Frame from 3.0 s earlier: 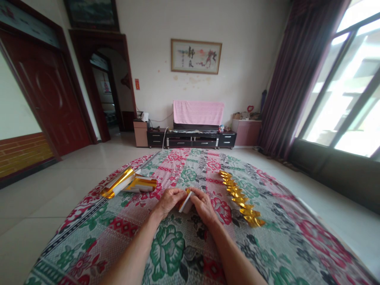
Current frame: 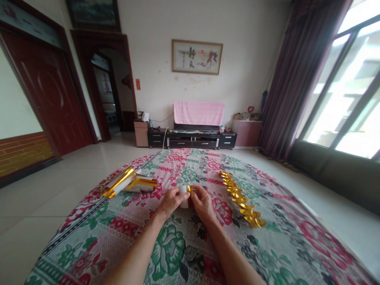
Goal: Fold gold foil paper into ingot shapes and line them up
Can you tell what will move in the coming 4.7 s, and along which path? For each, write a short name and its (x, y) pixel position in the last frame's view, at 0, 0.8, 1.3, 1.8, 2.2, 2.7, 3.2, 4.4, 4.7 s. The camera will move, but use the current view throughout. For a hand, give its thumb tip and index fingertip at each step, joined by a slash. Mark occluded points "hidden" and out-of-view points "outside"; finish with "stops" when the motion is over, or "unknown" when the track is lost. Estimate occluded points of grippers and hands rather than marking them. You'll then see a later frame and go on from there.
gold foil paper sheet with white back: (185, 195) (189, 201) (190, 200) (191, 201) (191, 204) (193, 201) (193, 201) (192, 202) (190, 203)
left hand: (187, 194)/(189, 194) (188, 201)/(190, 189) (188, 200)/(192, 198) (189, 203)/(192, 202) (189, 203)/(193, 201) (188, 203)/(191, 202) stops
right hand: (192, 192)/(191, 188) (192, 192)/(191, 188) (196, 193)/(194, 189) (196, 195)/(194, 195) (195, 199)/(194, 199) (192, 205)/(193, 198) (194, 203)/(195, 198) (198, 209)/(191, 209) (195, 207)/(190, 208)

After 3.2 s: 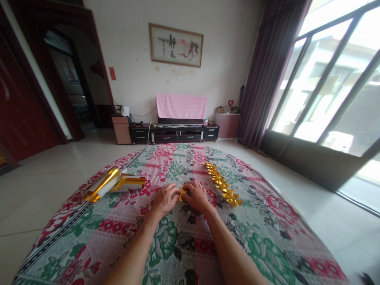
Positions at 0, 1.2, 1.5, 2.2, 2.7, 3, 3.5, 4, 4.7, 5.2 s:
right hand: (183, 194)/(183, 190) (187, 199)/(180, 200) (184, 198)/(179, 200) (183, 196)/(180, 199) (182, 193)/(182, 197) stops

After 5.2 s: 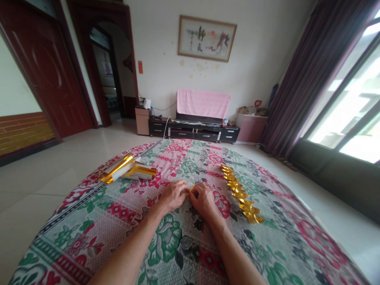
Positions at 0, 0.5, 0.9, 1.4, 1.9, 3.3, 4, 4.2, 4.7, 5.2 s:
right hand: (193, 192)/(192, 195) (192, 192)/(191, 194) (193, 191)/(190, 193) (190, 193)/(190, 195) (197, 194)/(190, 193) (199, 187)/(199, 178) (199, 190)/(197, 180) (198, 193)/(194, 185) (192, 189)/(190, 185) (195, 197)/(189, 199)

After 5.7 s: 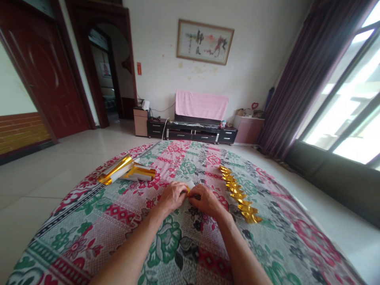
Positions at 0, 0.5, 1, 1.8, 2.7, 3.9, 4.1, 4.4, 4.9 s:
right hand: (193, 199)/(188, 198) (193, 199)/(189, 200) (193, 195)/(191, 198) (196, 198)/(192, 199) (196, 193)/(194, 198) (203, 196)/(193, 196) stops

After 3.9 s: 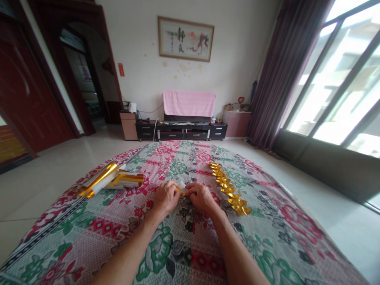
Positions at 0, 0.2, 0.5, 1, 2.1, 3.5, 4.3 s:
left hand: (178, 191)/(177, 196) (178, 192)/(177, 196) (177, 192)/(177, 196) (177, 191)/(177, 196) (174, 192)/(178, 190) (177, 193)/(184, 195) (181, 198)/(182, 199)
right hand: (193, 195)/(184, 196) (194, 194)/(184, 196) (194, 195)/(182, 194) (192, 195)/(182, 197) (186, 194)/(185, 197) (187, 192)/(179, 183) (186, 193)/(178, 184)

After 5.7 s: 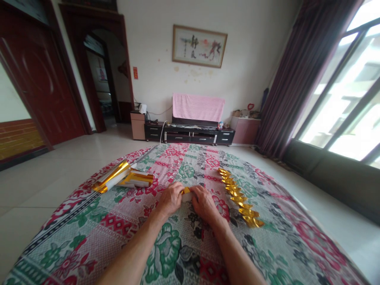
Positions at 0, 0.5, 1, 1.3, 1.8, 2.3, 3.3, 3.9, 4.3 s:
left hand: (180, 193)/(187, 189) (180, 195)/(187, 195) (179, 193)/(186, 190) (179, 194)/(185, 192) (175, 200)/(186, 192) (171, 198)/(184, 193) (175, 199)/(183, 196) (181, 197)/(183, 199) (176, 198)/(185, 197)
right hand: (195, 197)/(189, 191) (192, 196)/(184, 190) (192, 197)/(185, 192) (192, 197)/(185, 192) (192, 197)/(184, 191) (191, 197)/(184, 194) (188, 202)/(184, 195) (189, 201)/(185, 195) (188, 198)/(185, 198)

